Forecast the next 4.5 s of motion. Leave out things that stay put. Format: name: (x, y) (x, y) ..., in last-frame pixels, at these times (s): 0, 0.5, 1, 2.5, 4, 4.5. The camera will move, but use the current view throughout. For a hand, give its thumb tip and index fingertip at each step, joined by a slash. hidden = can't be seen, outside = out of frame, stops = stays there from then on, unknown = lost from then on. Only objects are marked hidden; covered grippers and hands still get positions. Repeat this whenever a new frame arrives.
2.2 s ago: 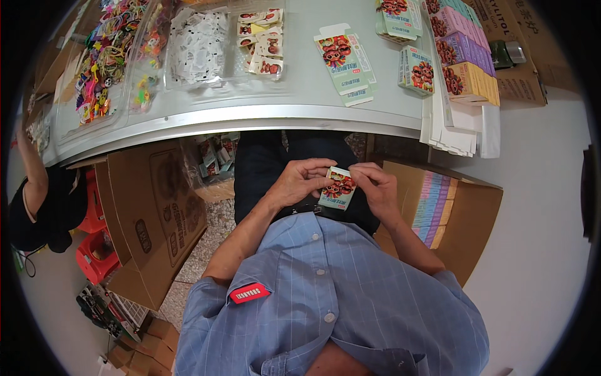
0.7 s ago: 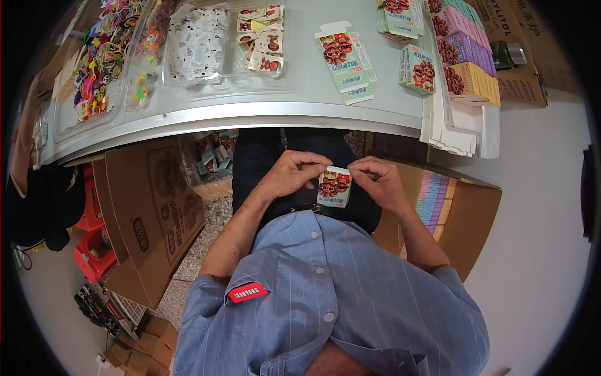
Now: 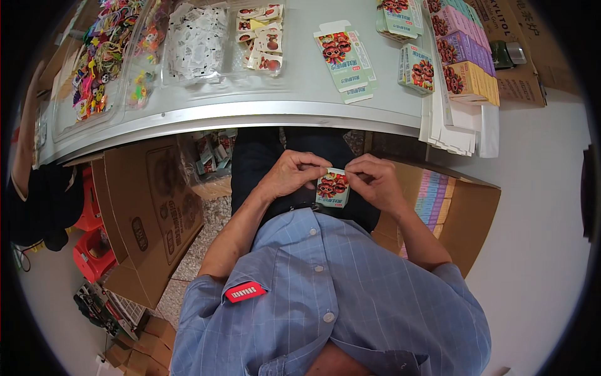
green printed carton: (332, 188) (333, 190) (334, 191) (265, 89) (229, 78) (219, 76)
left hand: (324, 170)/(330, 168) (324, 173)/(330, 169) (325, 183)/(330, 174) (259, 117)/(241, 83) (225, 104)/(204, 80) (218, 103)/(197, 80)
right hand: (349, 176)/(347, 173) (349, 182)/(348, 178) (346, 188)/(345, 181) (267, 67)/(274, 68) outside outside

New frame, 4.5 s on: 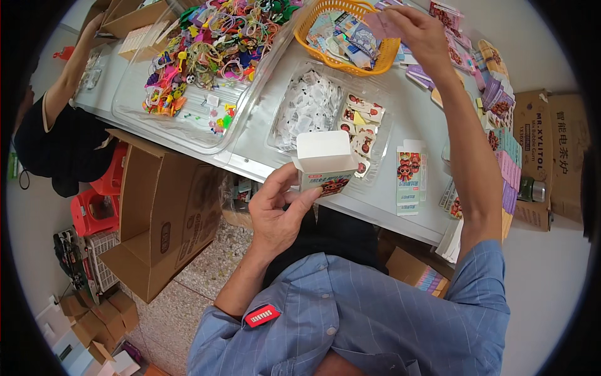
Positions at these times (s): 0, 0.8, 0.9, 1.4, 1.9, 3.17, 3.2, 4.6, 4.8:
green printed carton: (326, 170) (338, 202) (338, 208) (340, 237) (333, 242) (317, 229) (317, 229) (371, 196) (359, 198)
purple card packet: (382, 24) (338, 187) (339, 198) (343, 233) hidden hidden hidden hidden hidden
left hand: (317, 193)/(304, 161) (323, 218)/(315, 188) (323, 223)/(316, 193) (326, 249)/(322, 224) (322, 255)/(317, 230) (306, 240)/(302, 216) (306, 240)/(302, 216) (356, 212)/(354, 189) (344, 216)/(341, 194)
right hand: (392, 21)/(390, 15) (361, 182)/(360, 172) (360, 190)/(359, 180) (365, 228)/(364, 216) (394, 204)/(394, 190) (379, 120)/(382, 114) (380, 119)/(382, 114) (412, 112)/(409, 106) (346, 107)/(342, 96)

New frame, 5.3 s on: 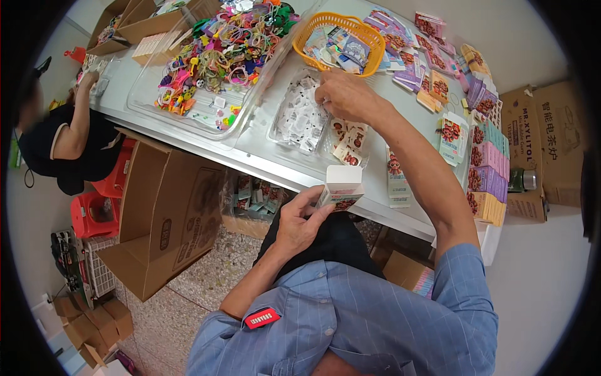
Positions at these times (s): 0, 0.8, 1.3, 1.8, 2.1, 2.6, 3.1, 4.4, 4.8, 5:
green printed carton: (343, 191) (326, 187) (308, 172) (312, 164) (317, 165) (312, 163) (300, 183) stops
small white sachet: hidden (318, 89) (320, 85) (320, 149) (319, 155) hidden hidden hidden hidden hidden
left hand: (329, 208)/(326, 187) (316, 205)/(312, 185) (302, 190)/(294, 169) (302, 182)/(295, 160) (306, 185)/(299, 164) (303, 187)/(294, 165) (294, 202)/(285, 183) stops
right hand: (329, 102)/(322, 100) (326, 90)/(328, 90) (334, 83)/(333, 87) (332, 138)/(336, 142) (330, 149)/(336, 148) (309, 108)/(303, 98) (222, 92)/(217, 92) (245, 111)/(243, 105) (245, 112)/(249, 106) (246, 111)/(244, 105)

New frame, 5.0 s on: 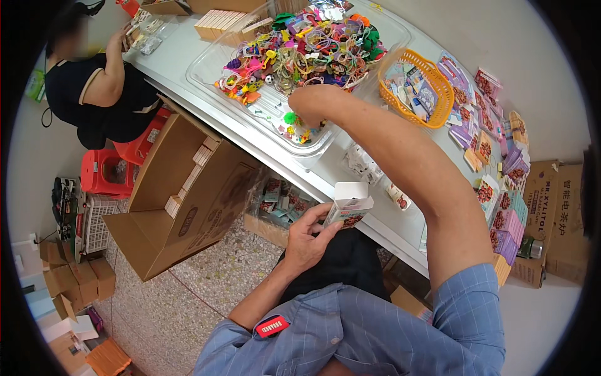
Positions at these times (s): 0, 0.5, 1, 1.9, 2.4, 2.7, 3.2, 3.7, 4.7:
green printed carton: (349, 209) (335, 195) (353, 197) (301, 129) (300, 132) (328, 197) (337, 254) (341, 270) (338, 283)
left hand: (337, 226)/(333, 206) (327, 213)/(322, 192) (341, 212)/(336, 192) (288, 154)/(276, 135) (288, 154)/(277, 136) (317, 217)/(308, 194) (322, 259)/(314, 235) (323, 273)/(321, 251) (324, 275)/(330, 267)
right hand: (311, 123)/(310, 116) (336, 106)/(335, 102) (366, 202)/(361, 186) (307, 67)/(327, 45) (307, 87)/(301, 58) (396, 97)/(391, 84) (347, 253)/(357, 226) (347, 269)/(351, 256) (343, 275)/(340, 268)

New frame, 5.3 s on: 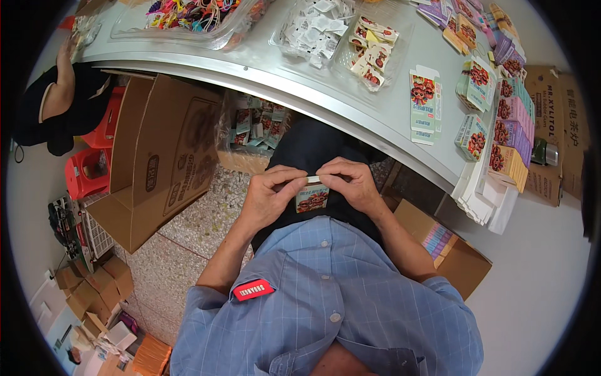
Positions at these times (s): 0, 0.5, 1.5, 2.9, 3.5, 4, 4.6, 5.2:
green printed carton: (312, 195) (311, 197) (484, 140) stops
green printed carton: (423, 102) (423, 102) (423, 102) (358, 155) (334, 154) (313, 170) (319, 188) (323, 197)
left hand: (302, 185)/(304, 176) (302, 193)/(303, 182) (368, 167)/(367, 150) (365, 205)/(369, 108) (332, 158)/(310, 123) (302, 171)/(286, 141) (305, 177)/(302, 165) (310, 187)/(314, 181)
right hand: (325, 181)/(319, 176) (321, 193)/(317, 184) (472, 139)/(495, 136) (394, 149)/(382, 144) (347, 165)/(335, 170) (321, 173)/(328, 145) (329, 175)/(328, 172) (331, 192)/(325, 180)

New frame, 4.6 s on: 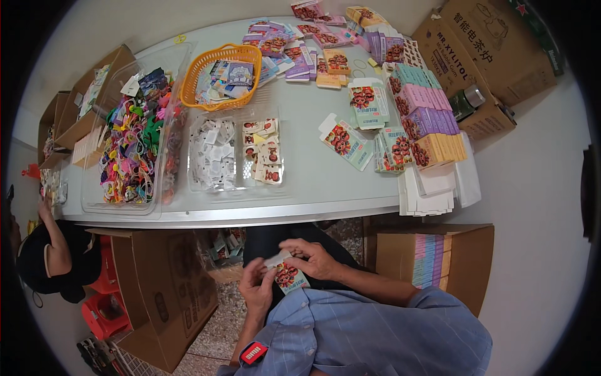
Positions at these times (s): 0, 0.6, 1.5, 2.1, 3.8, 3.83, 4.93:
green printed carton: (287, 273) (292, 278) (290, 279) (291, 280) (251, 228) (251, 230) (256, 231)
left hand: (272, 270)/(265, 262) (278, 276)/(279, 270) (276, 273)/(279, 267) (283, 282)/(277, 270) (248, 237)/(241, 221) (248, 238)/(242, 222) (254, 238)/(246, 222)
right hand: (288, 261)/(285, 258) (294, 273)/(284, 267) (289, 267)/(283, 265) (294, 276)/(284, 271) (256, 61)/(254, 55) (255, 63)/(251, 55) (236, 73)/(240, 69)

